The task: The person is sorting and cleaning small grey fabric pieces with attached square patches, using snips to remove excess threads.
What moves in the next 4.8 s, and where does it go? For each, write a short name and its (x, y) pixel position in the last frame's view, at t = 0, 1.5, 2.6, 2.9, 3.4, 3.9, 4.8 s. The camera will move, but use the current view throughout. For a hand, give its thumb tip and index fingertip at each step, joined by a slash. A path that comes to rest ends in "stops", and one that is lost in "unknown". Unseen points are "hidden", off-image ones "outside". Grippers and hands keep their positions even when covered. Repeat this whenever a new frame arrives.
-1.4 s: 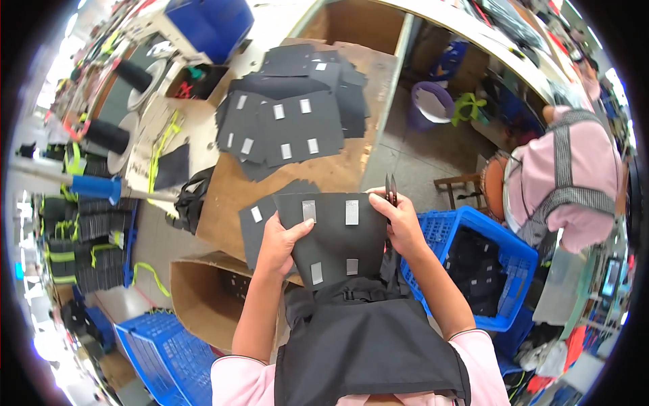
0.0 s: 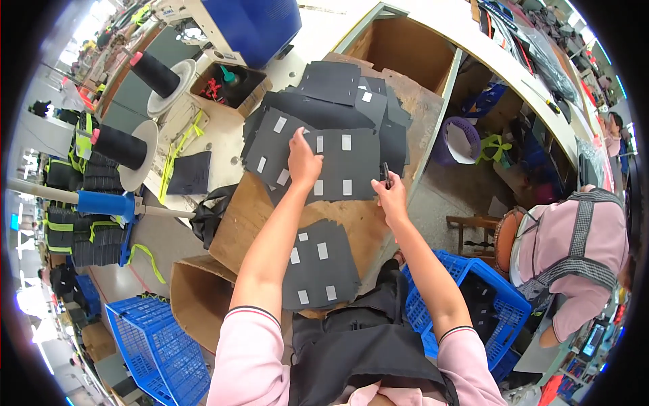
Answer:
snips with orange cord: (386, 178) (423, 311) (433, 310) (429, 303) (420, 320) (414, 319) (448, 295)
grey fabric piece with four patches: (338, 164) (396, 326) (401, 312) (408, 335) (405, 331) (406, 329) (405, 274)
left hand: (322, 155)/(302, 128) (410, 315)/(407, 297) (389, 294)/(390, 286) (406, 320)/(406, 307) (406, 321)/(403, 308) (404, 321)/(400, 309) (363, 277)/(365, 254)
right hand: (374, 180)/(382, 174) (424, 315)/(433, 307) (425, 315)/(431, 306) (415, 308)/(421, 298) (416, 324)/(426, 313) (415, 322)/(424, 314) (435, 293)/(437, 296)

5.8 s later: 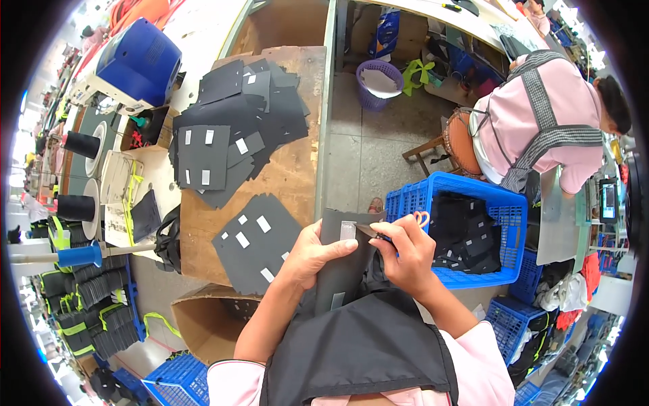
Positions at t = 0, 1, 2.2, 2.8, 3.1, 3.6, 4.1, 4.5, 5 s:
snips with orange cord: (375, 233) (390, 222) (382, 234) (364, 241) (340, 231) (338, 236) (342, 221) (387, 185) (429, 202)
grey fabric piece with four patches: (343, 260) (357, 259) (347, 258) (303, 234) (278, 236) (261, 242) stops
grey fabric piece with four patches: (201, 157) (201, 157) (201, 157) (201, 157) (201, 157) (197, 162) (193, 152) (368, 222) (390, 219)
left hand: (356, 242)/(353, 224) (355, 231)/(351, 220) (340, 226)/(329, 218) (278, 206)/(284, 207) (255, 215)/(253, 209) (198, 174)/(186, 181) (181, 164)/(176, 168) (310, 226)/(302, 216) (323, 241)/(302, 196)
right hand: (375, 239)/(376, 226) (376, 233)/(384, 227) (374, 237)/(376, 225) (350, 249)/(348, 234) (323, 236)/(319, 231) (324, 241)/(325, 229) (327, 219)/(329, 214) (375, 189)/(356, 184) (414, 206)/(416, 202)

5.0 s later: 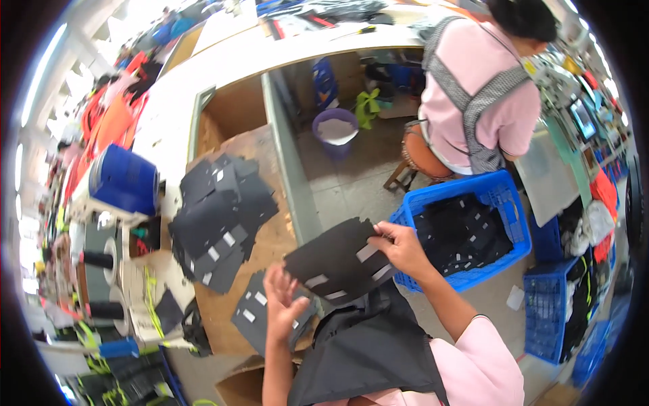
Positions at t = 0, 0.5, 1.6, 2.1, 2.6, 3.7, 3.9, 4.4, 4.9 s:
snips with orange cord: (383, 233) (341, 249) (380, 261) (378, 273) (388, 278) (463, 303) (495, 300) (548, 276) (567, 221)
grey fabric piece with four patches: (340, 264) (322, 303) (373, 295) (377, 296) (386, 305) (473, 323) (513, 311) (563, 285) (577, 228)
left hand: (304, 296)/(280, 267) (325, 277)/(325, 272) (342, 272)/(339, 253) (343, 273)/(339, 255) (357, 277)/(353, 258) (452, 304)/(453, 282) (488, 304)/(487, 281) (534, 285)/(530, 283) (551, 232)/(545, 230)
right hand: (371, 242)/(373, 238) (333, 262)/(333, 244) (370, 277)/(371, 265) (371, 281)/(372, 269) (379, 280)/(386, 255) (458, 310)/(458, 303) (493, 309)/(491, 303) (547, 282)/(545, 274) (567, 224)/(567, 220)

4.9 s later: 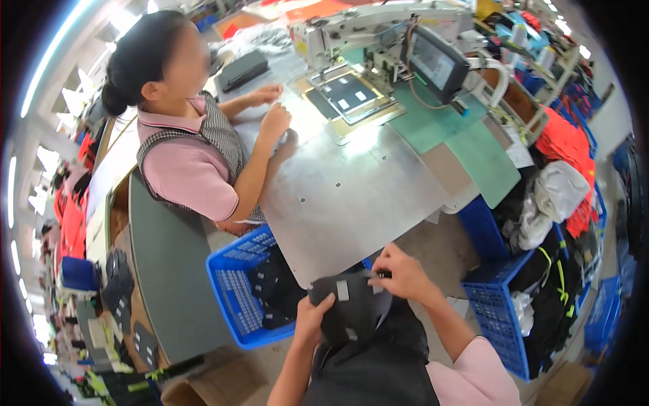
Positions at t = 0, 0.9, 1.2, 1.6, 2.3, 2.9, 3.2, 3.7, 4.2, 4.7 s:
snips with orange cord: (377, 274) (370, 238) (358, 246) (357, 247) (366, 254) (367, 256) (367, 257) (368, 257) (360, 253) (366, 245)
grey fabric piece with four patches: (351, 308) (361, 245) stops
left hand: (333, 297)/(333, 292) (337, 246)/(332, 247) stops
right hand: (373, 282)/(378, 272) (374, 237)/(361, 220) (364, 245)/(347, 226) (362, 245)/(346, 228) (374, 251)/(357, 235) (375, 255)/(358, 239) (375, 255)/(359, 240) (374, 255)/(359, 240) (367, 253)/(349, 230) (373, 245)/(359, 220)

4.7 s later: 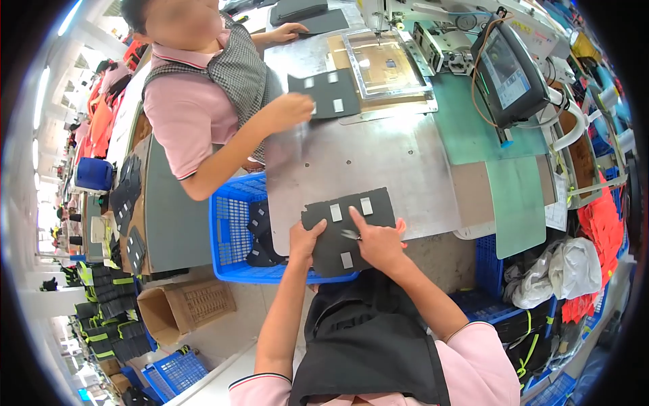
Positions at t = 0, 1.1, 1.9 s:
snips with orange cord: (353, 235) (377, 274) (366, 288)
right hand: (361, 238)/(356, 207) (383, 276)/(378, 247) (365, 291)/(357, 274)

